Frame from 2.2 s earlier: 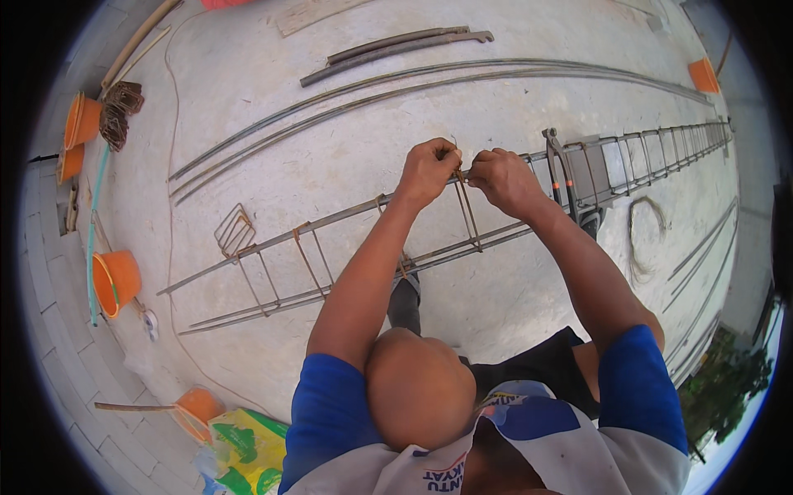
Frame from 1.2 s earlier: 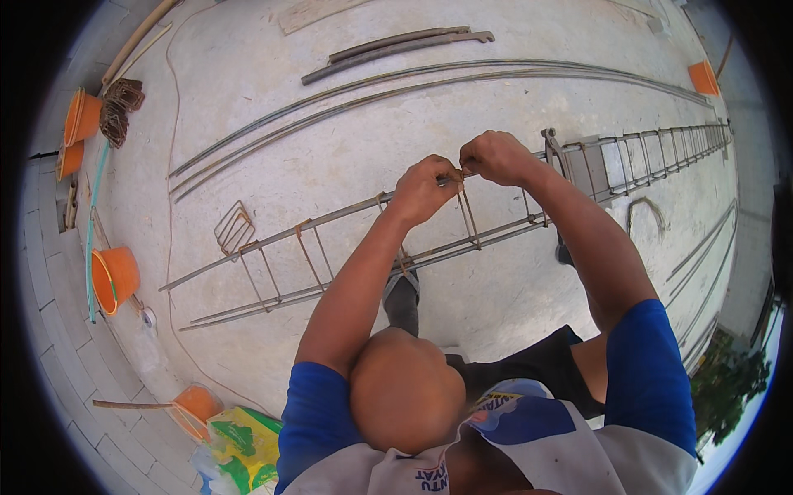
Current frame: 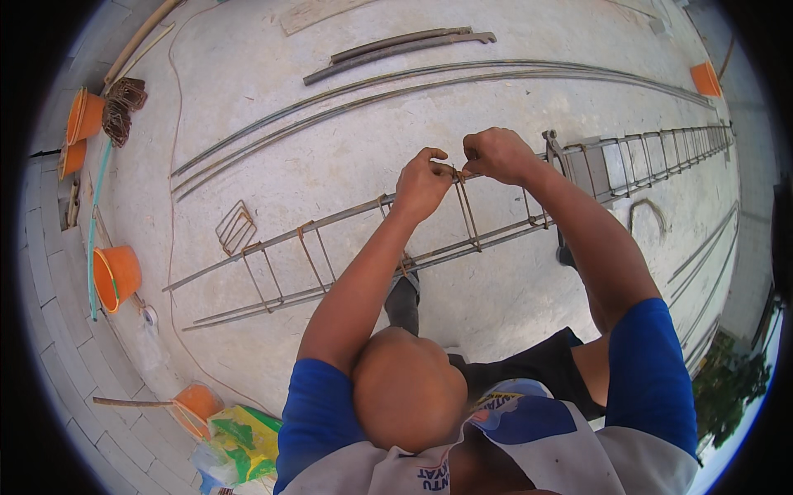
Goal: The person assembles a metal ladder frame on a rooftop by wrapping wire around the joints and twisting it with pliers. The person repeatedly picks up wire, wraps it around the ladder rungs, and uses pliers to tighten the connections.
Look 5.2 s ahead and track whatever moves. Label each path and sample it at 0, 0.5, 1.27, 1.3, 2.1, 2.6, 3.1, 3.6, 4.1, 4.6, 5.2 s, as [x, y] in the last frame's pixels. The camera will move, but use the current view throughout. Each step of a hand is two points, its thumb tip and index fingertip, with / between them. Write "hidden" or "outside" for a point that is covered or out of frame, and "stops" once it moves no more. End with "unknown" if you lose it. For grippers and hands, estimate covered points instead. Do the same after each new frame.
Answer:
black pliers with orange bands: [558, 161] [558, 161] [558, 161] [558, 161] [558, 161] [566, 173] [570, 172] [520, 154] [466, 152] [471, 172] [509, 201]
left hand: [445, 175]/[441, 158] [447, 176]/[451, 160] [448, 182]/[452, 155] [449, 182]/[452, 156] [451, 169]/[451, 169] [462, 187]/[458, 168] [458, 179]/[461, 174] [452, 183]/[461, 169] [451, 182]/[458, 175] [453, 182]/[462, 164] [530, 193]/[524, 169]
right hand: [468, 168]/[479, 159] [469, 172]/[470, 171] [455, 169]/[461, 162] [456, 170]/[464, 165] [461, 179]/[470, 188] [541, 200]/[563, 174] [569, 204]/[576, 191] [587, 153]/[540, 121] [517, 136]/[489, 117] [535, 159]/[535, 149] [552, 211]/[560, 195]

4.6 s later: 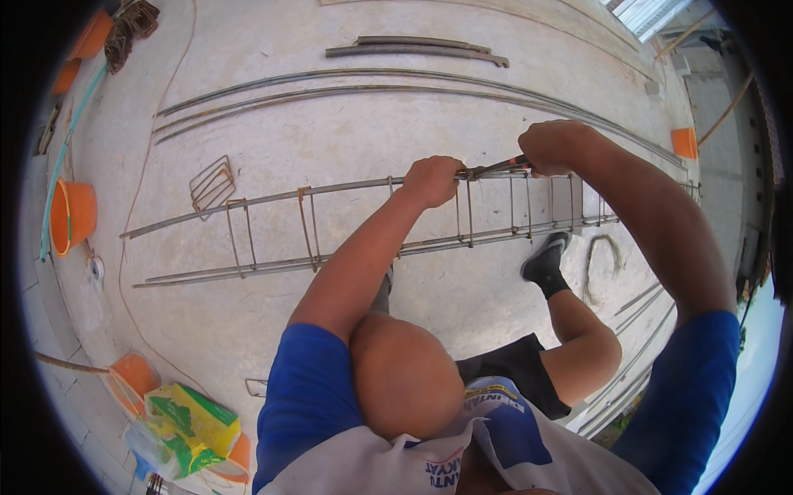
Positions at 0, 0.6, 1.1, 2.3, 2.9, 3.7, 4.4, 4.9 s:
black pliers with orange bands: [506, 166] [529, 198] [541, 163] [543, 174] [544, 169] [531, 200] [544, 198] [545, 209]
short piece of tie wire: [465, 173] hidden hidden hidden hidden hidden [518, 173] [518, 173]
left hand: [454, 180]/[464, 167] [525, 203]/[525, 181] [536, 185]/[532, 151] [556, 180]/[539, 148] [554, 176]/[536, 145] [505, 191]/[508, 149] [309, 234]/[292, 218] [306, 251]/[289, 234]
right hand: [541, 173]/[540, 165] [544, 220]/[552, 209] [560, 180]/[571, 171] [568, 189]/[573, 172] [565, 168]/[569, 160] [560, 219]/[563, 221] [524, 232]/[546, 210] [595, 352]/[602, 344]

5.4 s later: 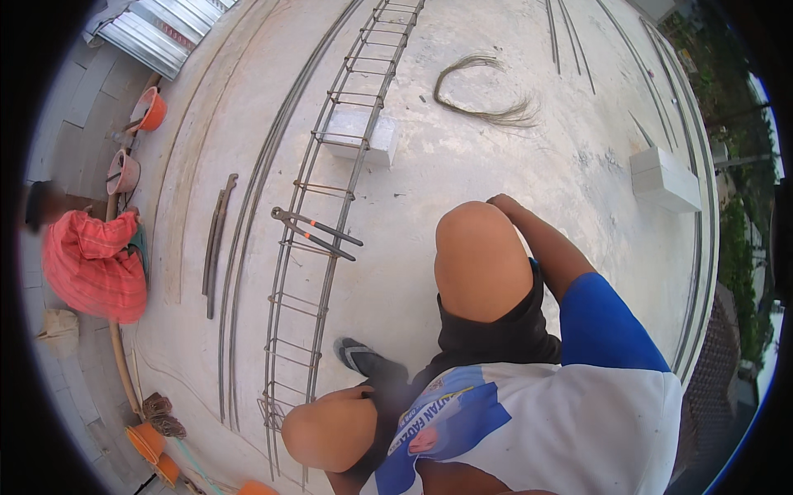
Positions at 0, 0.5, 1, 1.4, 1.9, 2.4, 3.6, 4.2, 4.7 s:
bundle of thin tie wires: [437, 94] [437, 100] [435, 145] [422, 159] [408, 160] [447, 161] [413, 153] [225, 467] [260, 415]
left hand: [316, 374]/[303, 380] [315, 387]/[302, 400] [415, 423]/[415, 441] [448, 391]/[460, 408] [460, 417]/[467, 418] [394, 442]/[393, 446] [290, 367]/[298, 365] [249, 488]/[243, 467] [293, 439]/[294, 424]
right hand: [486, 213]/[486, 203] [467, 130]/[466, 111] [465, 159]/[469, 156] [441, 197]/[445, 192] [437, 198]/[443, 193] [480, 176]/[483, 173] [424, 151]/[452, 154] [306, 478]/[283, 453] [279, 434]/[285, 423]

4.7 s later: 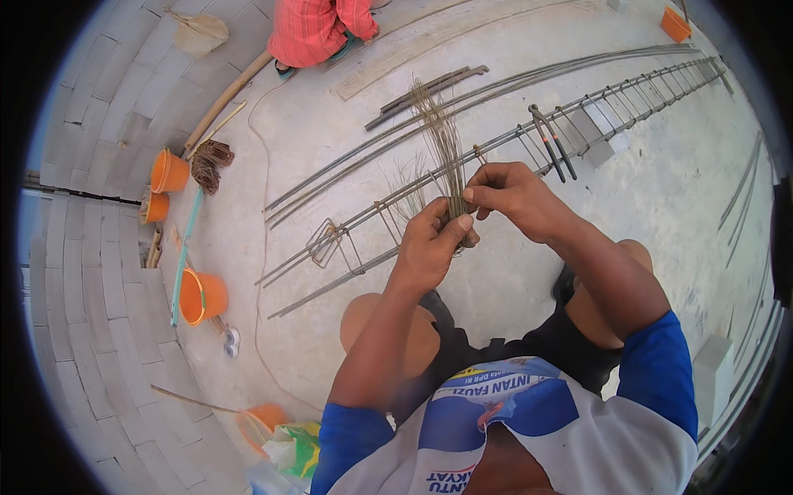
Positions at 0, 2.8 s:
bundle of thin tie wires: [451, 173] [660, 294]
left hand: [467, 215]/[467, 212] [718, 208]/[706, 170]
right hand: [469, 194]/[466, 200] [746, 201]/[747, 171]

